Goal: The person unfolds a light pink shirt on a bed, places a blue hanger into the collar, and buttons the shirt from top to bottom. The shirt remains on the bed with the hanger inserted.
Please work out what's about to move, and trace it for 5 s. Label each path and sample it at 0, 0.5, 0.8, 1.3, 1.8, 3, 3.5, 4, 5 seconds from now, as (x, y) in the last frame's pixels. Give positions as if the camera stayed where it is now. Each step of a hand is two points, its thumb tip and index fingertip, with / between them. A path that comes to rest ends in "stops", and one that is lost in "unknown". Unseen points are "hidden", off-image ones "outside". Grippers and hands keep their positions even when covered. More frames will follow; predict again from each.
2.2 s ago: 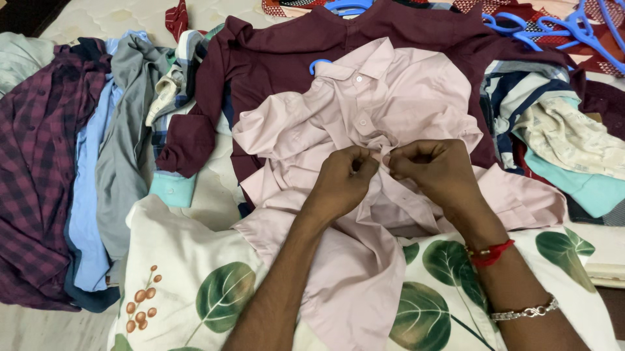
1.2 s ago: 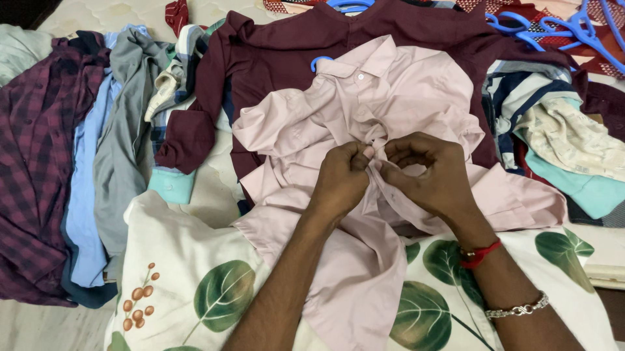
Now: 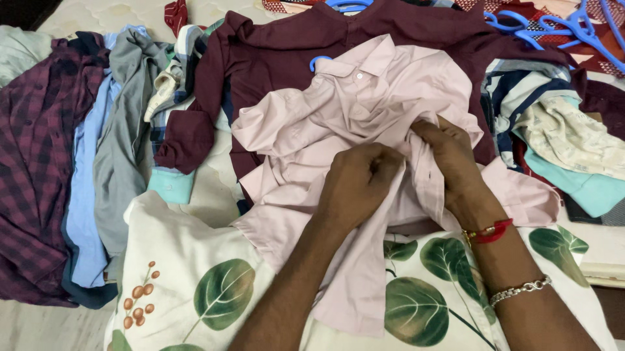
left hand: (402, 163)/(391, 163) (393, 194)/(387, 169) (363, 175)/(380, 155) (404, 178)/(387, 183) (398, 166)/(382, 173) (402, 183)/(388, 186) (392, 148)/(380, 140) (382, 150)/(379, 153) (378, 151)/(371, 155)
right hand: (417, 125)/(407, 124) (403, 142)/(399, 150) (408, 145)/(412, 153) (409, 144)/(411, 141) (413, 197)/(433, 203) (460, 190)/(459, 195) (412, 155)/(408, 145) (401, 156)/(399, 146) (405, 155)/(398, 152)

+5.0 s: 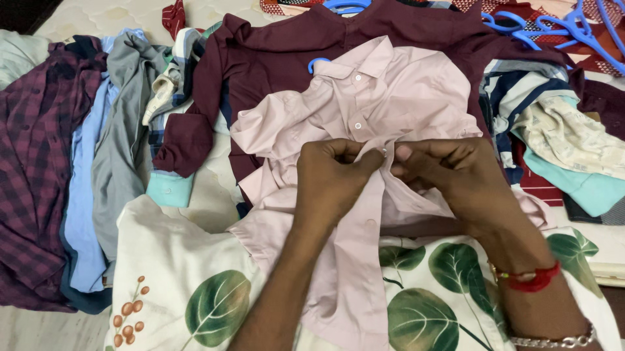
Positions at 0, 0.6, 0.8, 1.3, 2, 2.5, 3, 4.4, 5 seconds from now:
left hand: (379, 154)/(372, 157) (378, 162)/(384, 163) (373, 155)/(384, 166) (374, 153)/(382, 160) (373, 153)/(374, 162) (378, 155)/(376, 164) (389, 186)/(389, 135) (383, 172)/(380, 151) (375, 164)/(372, 150)
right hand: (406, 157)/(399, 154) (396, 162)/(393, 153) (393, 162)/(393, 150) (378, 172)/(385, 149) (382, 172)/(386, 152) (397, 158)/(391, 147) (405, 176)/(398, 113) (421, 185)/(414, 176) (394, 171)/(395, 159)

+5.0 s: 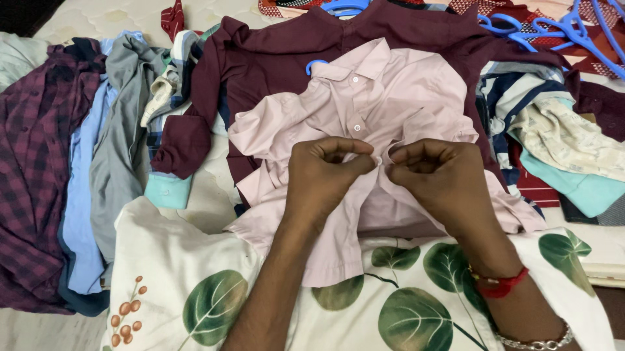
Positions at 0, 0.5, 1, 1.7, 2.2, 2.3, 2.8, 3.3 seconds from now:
right hand: (391, 172)/(393, 160) (393, 170)/(389, 156) (390, 168)/(390, 153) (389, 172)/(389, 148) (397, 158)/(392, 143) (403, 157)/(397, 139) (382, 172)/(386, 140) (375, 173)/(385, 164)

